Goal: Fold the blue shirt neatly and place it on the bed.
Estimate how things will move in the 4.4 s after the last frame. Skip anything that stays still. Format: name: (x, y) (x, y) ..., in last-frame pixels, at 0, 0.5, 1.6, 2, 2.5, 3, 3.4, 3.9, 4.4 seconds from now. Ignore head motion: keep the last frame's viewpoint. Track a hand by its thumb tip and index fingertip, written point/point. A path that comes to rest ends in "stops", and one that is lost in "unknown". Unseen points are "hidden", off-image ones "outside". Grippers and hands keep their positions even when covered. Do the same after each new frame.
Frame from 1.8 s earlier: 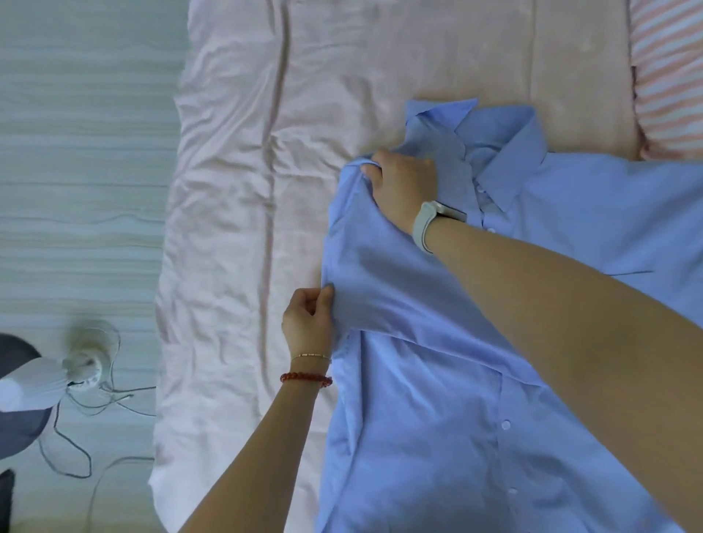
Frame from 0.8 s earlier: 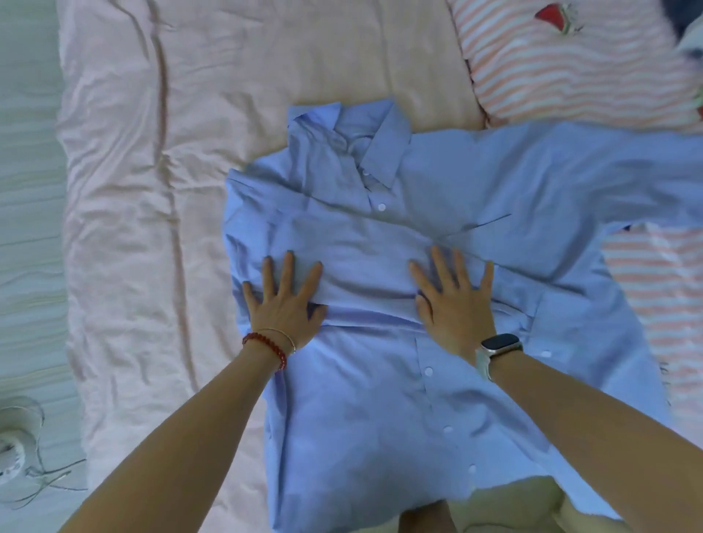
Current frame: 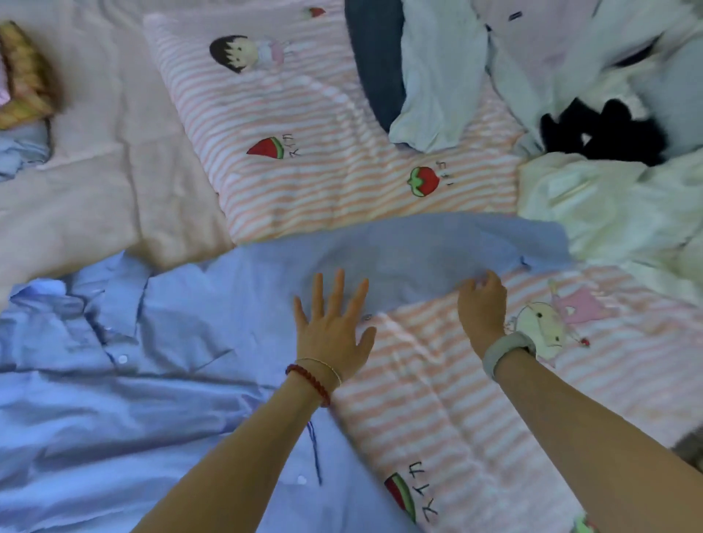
blue button-up shirt: (154, 423) (203, 386) (139, 489) (146, 489) (162, 477) (159, 445) (156, 420) (153, 424) (134, 516)
left hand: (373, 324)/(363, 275) (377, 311)/(370, 286) outside outside outside/(58, 513) outside (34, 287)/(52, 303) (41, 313)/(32, 309) outside
right hand: (470, 278)/(471, 273) (507, 212)/(501, 221) (165, 512)/(136, 462) outside/(129, 501) (210, 438)/(206, 401) (160, 289)/(161, 276) (133, 277)/(134, 246) (136, 282)/(150, 276) (198, 382)/(187, 374)

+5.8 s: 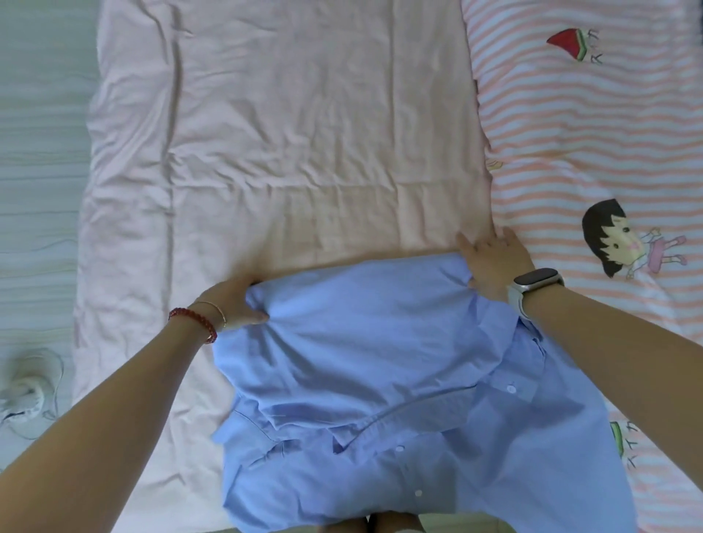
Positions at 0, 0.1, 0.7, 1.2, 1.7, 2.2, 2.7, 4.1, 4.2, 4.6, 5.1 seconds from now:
blue button-up shirt: (401, 390) (401, 388) (350, 332) (333, 322) (342, 350) (341, 359) (341, 359) (349, 364) (350, 369) (334, 396) (248, 389)
left hand: (265, 313)/(261, 279) (254, 310)/(252, 287) (140, 212)/(138, 208) (148, 319)/(160, 305) (176, 433)/(198, 422) (219, 422)/(215, 398) (224, 314)/(209, 289) (391, 360)/(386, 315) (390, 359)/(385, 316) (330, 349)/(340, 340) (193, 380)/(212, 383)
right hand: (469, 272)/(462, 231) (486, 266)/(477, 252) (443, 209)/(441, 172) (483, 254)/(469, 237) (521, 399)/(465, 363) (448, 399)/(450, 392) (427, 286)/(429, 258) (488, 318)/(488, 309) (489, 313)/(487, 300) (405, 317)/(395, 303) (264, 376)/(252, 354)

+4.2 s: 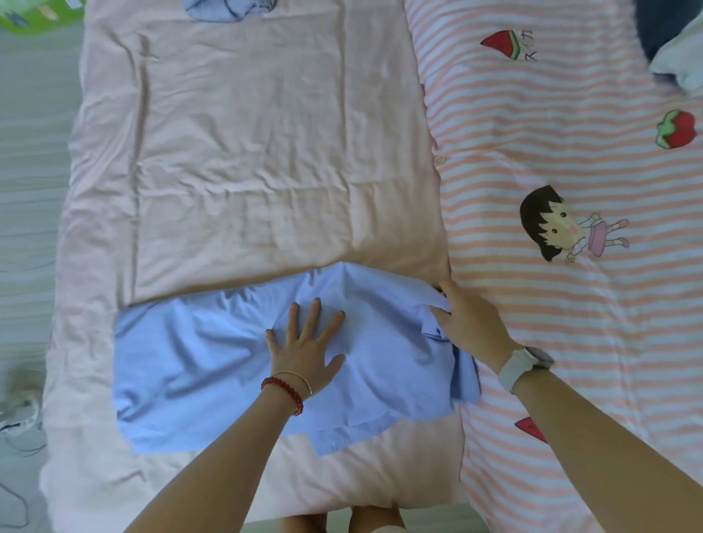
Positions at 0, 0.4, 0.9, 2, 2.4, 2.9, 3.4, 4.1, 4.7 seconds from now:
blue button-up shirt: (291, 357) (259, 376) (196, 379) (232, 367) (224, 360) (222, 360) (224, 363) (207, 367) (215, 366)
left hand: (343, 351)/(338, 309) (268, 338)/(279, 329) (145, 373)/(165, 377) (179, 318)/(179, 323) (148, 314)/(154, 314) (167, 394)/(149, 415) (174, 366)/(179, 369) (127, 382)/(114, 380) (203, 439)/(203, 380)
right hand: (431, 301)/(431, 289) (328, 301)/(324, 290) (206, 365)/(197, 345) (338, 420)/(342, 404) (333, 437)/(343, 446) (311, 399)/(326, 380) (287, 396)/(308, 372) (245, 411)/(254, 362) (268, 406)/(285, 384)

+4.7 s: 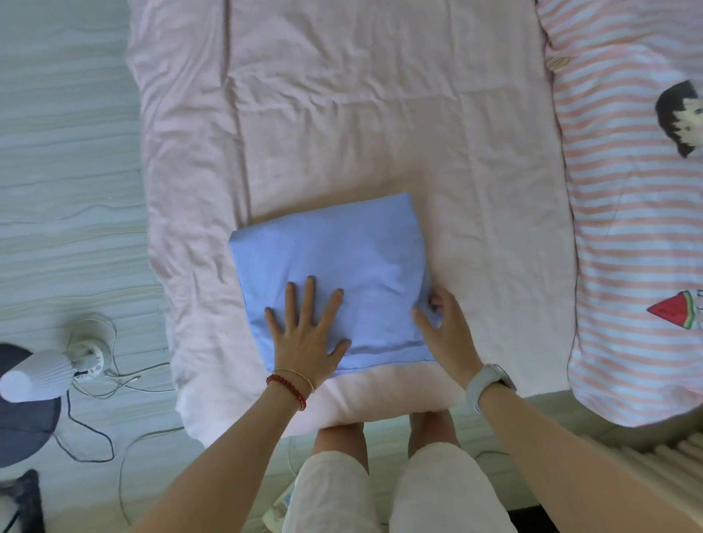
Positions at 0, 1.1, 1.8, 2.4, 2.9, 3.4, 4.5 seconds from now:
blue button-up shirt: (341, 284) (348, 295) (348, 295) (355, 300) (223, 482) outside outside
left hand: (343, 348)/(334, 297) (368, 291)/(360, 252) (266, 280)/(234, 264) (284, 288)/(276, 289) (96, 505)/(94, 532) outside outside
right hand: (414, 311)/(422, 293) (429, 313)/(443, 284) (419, 256)/(439, 226) (412, 280)/(420, 269) (283, 421)/(283, 413) outside outside

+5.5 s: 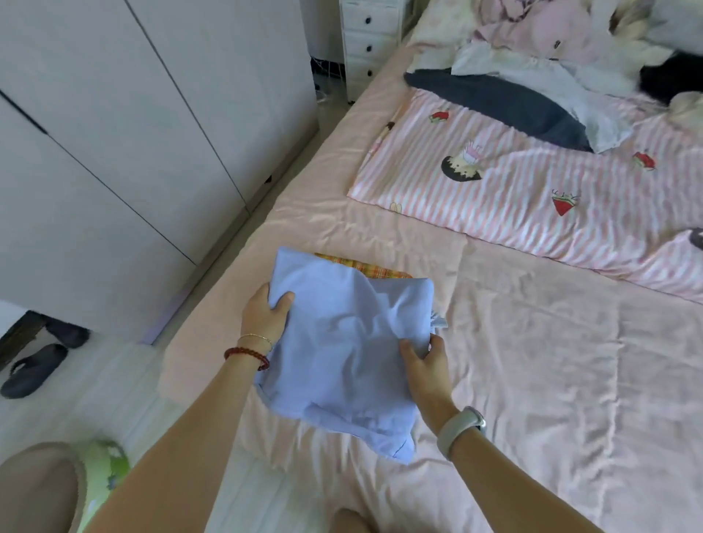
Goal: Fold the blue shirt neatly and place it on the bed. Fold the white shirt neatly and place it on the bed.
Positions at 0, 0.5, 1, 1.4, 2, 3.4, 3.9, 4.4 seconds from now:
blue button-up shirt: (346, 346) (338, 300) (336, 306) (343, 305) stops
left hand: (288, 290)/(283, 288) (301, 266)/(298, 263) (332, 314)/(330, 295) (353, 292)/(346, 260) outside outside outside outside
right hand: (404, 340)/(410, 337) (386, 301)/(392, 303) (355, 325)/(369, 295) (425, 327)/(436, 312) outside outside outside outside

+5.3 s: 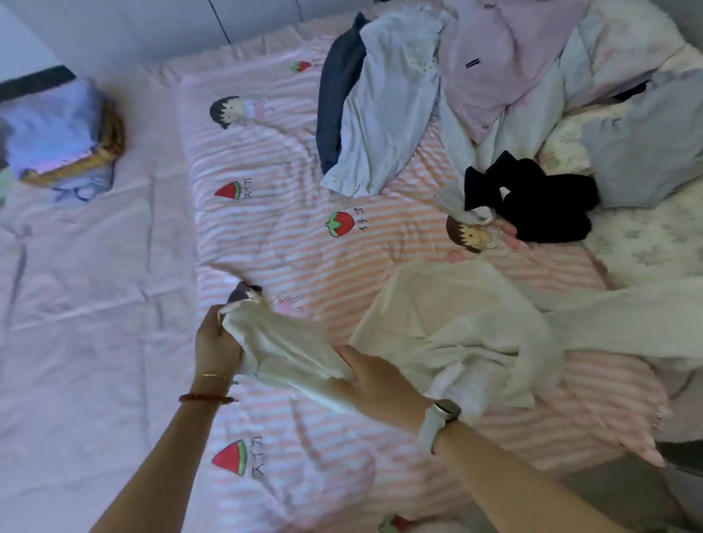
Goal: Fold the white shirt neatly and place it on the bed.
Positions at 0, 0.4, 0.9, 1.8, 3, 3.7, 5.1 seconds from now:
white shirt: (439, 335) (299, 400) (337, 388) (70, 254) (254, 396) (246, 375) outside
left hand: (238, 325)/(242, 315) (159, 454)/(174, 412) (327, 338)/(310, 304) outside (230, 452)/(237, 428) (304, 374)/(287, 344) unknown
right hand: (326, 378)/(325, 348) (327, 387)/(331, 358) (406, 362)/(430, 337) outside (345, 419)/(358, 409) (349, 364)/(366, 336) outside

